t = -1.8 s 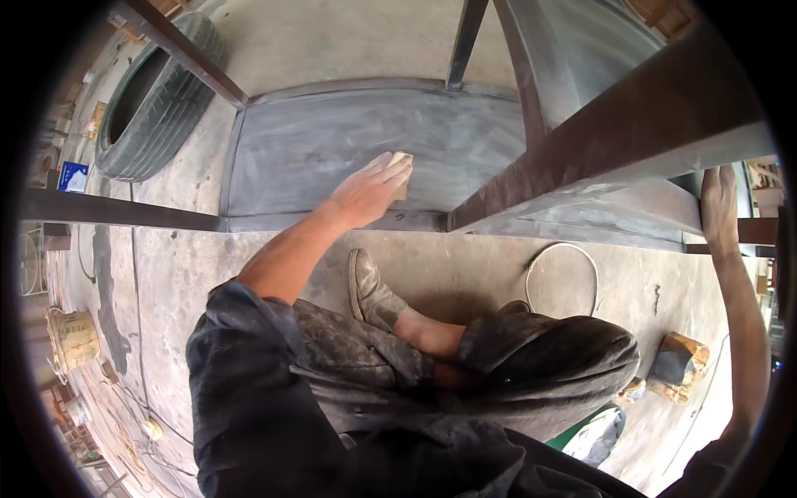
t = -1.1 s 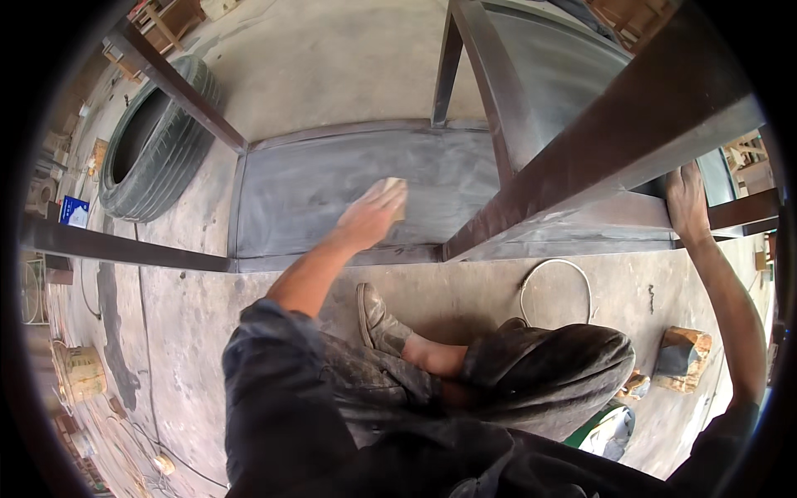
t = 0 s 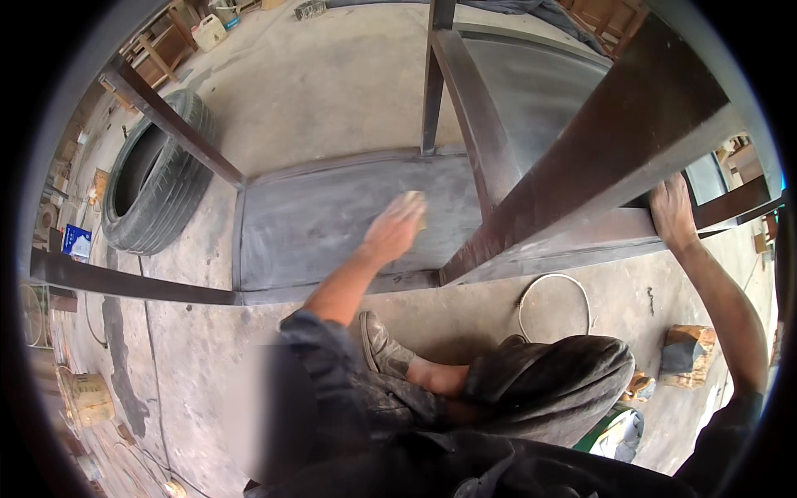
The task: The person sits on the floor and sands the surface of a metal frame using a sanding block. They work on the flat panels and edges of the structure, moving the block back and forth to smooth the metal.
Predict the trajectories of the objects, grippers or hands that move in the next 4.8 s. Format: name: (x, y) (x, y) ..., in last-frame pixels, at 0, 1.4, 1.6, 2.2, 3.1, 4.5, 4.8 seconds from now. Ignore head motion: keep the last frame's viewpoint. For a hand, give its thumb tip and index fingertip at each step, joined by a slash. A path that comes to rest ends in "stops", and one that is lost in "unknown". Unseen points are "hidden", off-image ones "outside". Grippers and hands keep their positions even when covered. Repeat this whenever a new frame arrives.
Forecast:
folded tan sandpaper: (415, 212) (442, 175) (426, 175) (400, 178) hidden hidden hidden
left hand: (415, 224)/(421, 201) (439, 185)/(440, 165) (426, 181)/(426, 162) (397, 189)/(400, 170) (393, 170)/(397, 154) (375, 173)/(379, 160) (344, 189)/(346, 180)
right hand: (655, 156)/(652, 129) (646, 154)/(644, 128) (646, 153)/(644, 130) (646, 154)/(643, 132) (646, 154)/(635, 148) (644, 180)/(638, 170) (646, 181)/(642, 168)

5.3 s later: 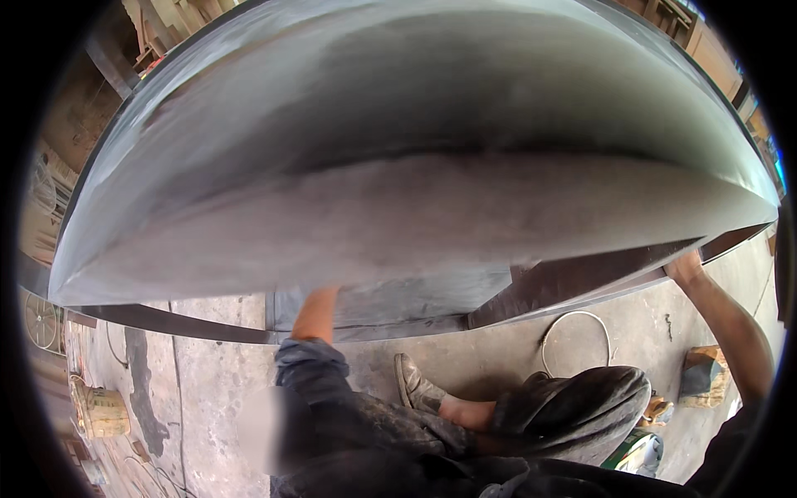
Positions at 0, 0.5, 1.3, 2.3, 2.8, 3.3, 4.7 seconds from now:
left hand: (354, 246)/(358, 234) (341, 241)/(347, 227) (384, 244)/(389, 230) (431, 236)/(433, 224) (397, 245)/(401, 238) (342, 261)/(345, 241) (352, 265)/(354, 244)
right hand: (649, 225)/(645, 207) (641, 215)/(636, 197) (646, 215)/(641, 198) (637, 200)/(627, 194) (653, 208)/(646, 198) (649, 199)/(645, 178) (657, 215)/(652, 198)

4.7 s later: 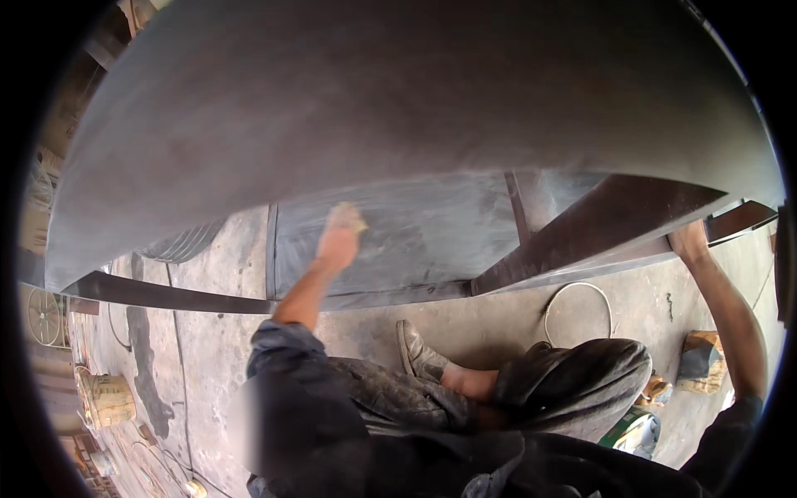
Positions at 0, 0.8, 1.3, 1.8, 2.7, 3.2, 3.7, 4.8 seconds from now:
folded tan sandpaper: (354, 222) (333, 236) (340, 249) (389, 252) (397, 265) (413, 267) (417, 279) (440, 289)
left hand: (368, 230)/(370, 209) (342, 245)/(347, 225) (344, 255)/(350, 235) (378, 256)/(389, 235) (376, 274)/(388, 250) (392, 276)/(410, 254) (394, 285)/(418, 265) (426, 290)/(449, 275)
right hand: (669, 194)/(665, 177) (670, 187)/(667, 175) (664, 181)/(666, 166) (666, 172)/(670, 155) (662, 167)/(663, 143) (661, 167)/(659, 137) (659, 165)/(660, 141) (661, 161)/(660, 133)

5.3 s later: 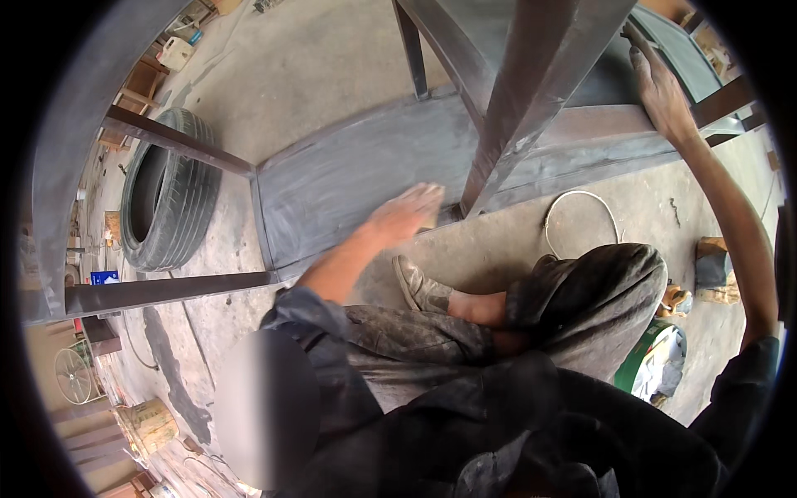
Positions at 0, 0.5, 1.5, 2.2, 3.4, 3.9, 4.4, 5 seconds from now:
folded tan sandpaper: (428, 212) (395, 220) (348, 252) (348, 252) (436, 331) (421, 318) (438, 309) (422, 322)
cigarette in a green holder: hidden hidden hidden hidden (570, 448) (521, 496) stops
left hand: (411, 221)/(430, 197) (388, 222)/(408, 200) (344, 252)/(362, 230) (342, 256)/(358, 231) (415, 333)/(426, 325) (404, 324)/(410, 316) (408, 305)/(412, 288) (401, 311)/(409, 305)
right hand: (634, 50)/(627, 23) (639, 52)/(633, 30) (640, 49)/(638, 32) (636, 50)/(631, 22) outside (449, 381)/(420, 354) (425, 294)/(413, 290) (442, 340)/(420, 297)

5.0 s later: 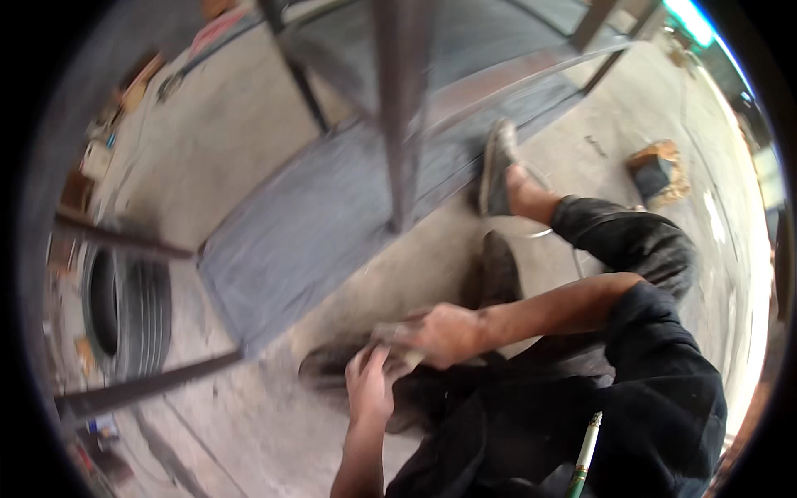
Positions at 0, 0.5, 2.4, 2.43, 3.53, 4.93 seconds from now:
folded tan sandpaper: (396, 352) (405, 273) (395, 260) (392, 261) (401, 275) (319, 326)
left hand: (372, 350)/(377, 342) (270, 435)/(257, 440) (270, 435)/(257, 441) (270, 434)/(257, 439) stops
right hand: (423, 360)/(383, 330) (414, 278)/(387, 245) (402, 275)/(380, 242) (399, 277)/(378, 244) (415, 274)/(383, 247) (343, 314)/(304, 312)

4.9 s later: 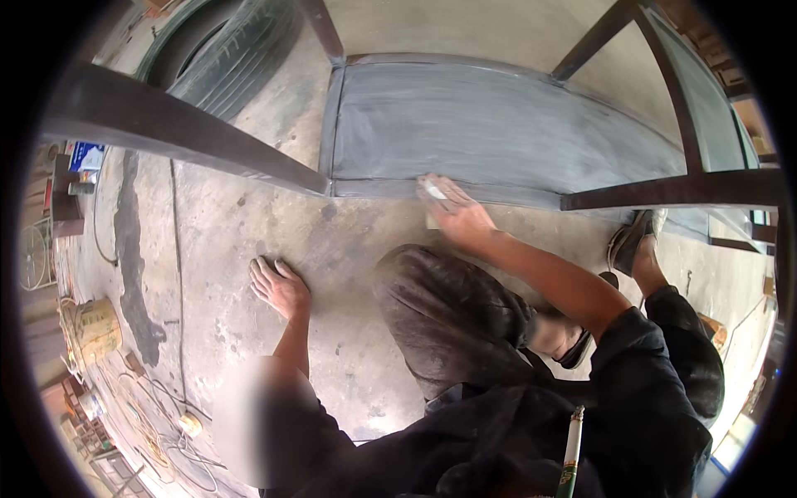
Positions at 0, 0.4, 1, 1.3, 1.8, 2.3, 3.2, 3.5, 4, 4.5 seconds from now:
folded tan sandpaper: (431, 209) (375, 210) (352, 224) (369, 216) (358, 215) (353, 221) (493, 215) (507, 217) (518, 189) (525, 189)
right hand: (459, 219)/(433, 187) (392, 211)/(361, 186) (365, 222)/(336, 201) (379, 212)/(350, 192) (368, 213)/(342, 191) (371, 219)/(342, 196) (487, 228)/(473, 188) (496, 225)/(483, 188) (522, 206)/(519, 169) (521, 177)/(514, 170)

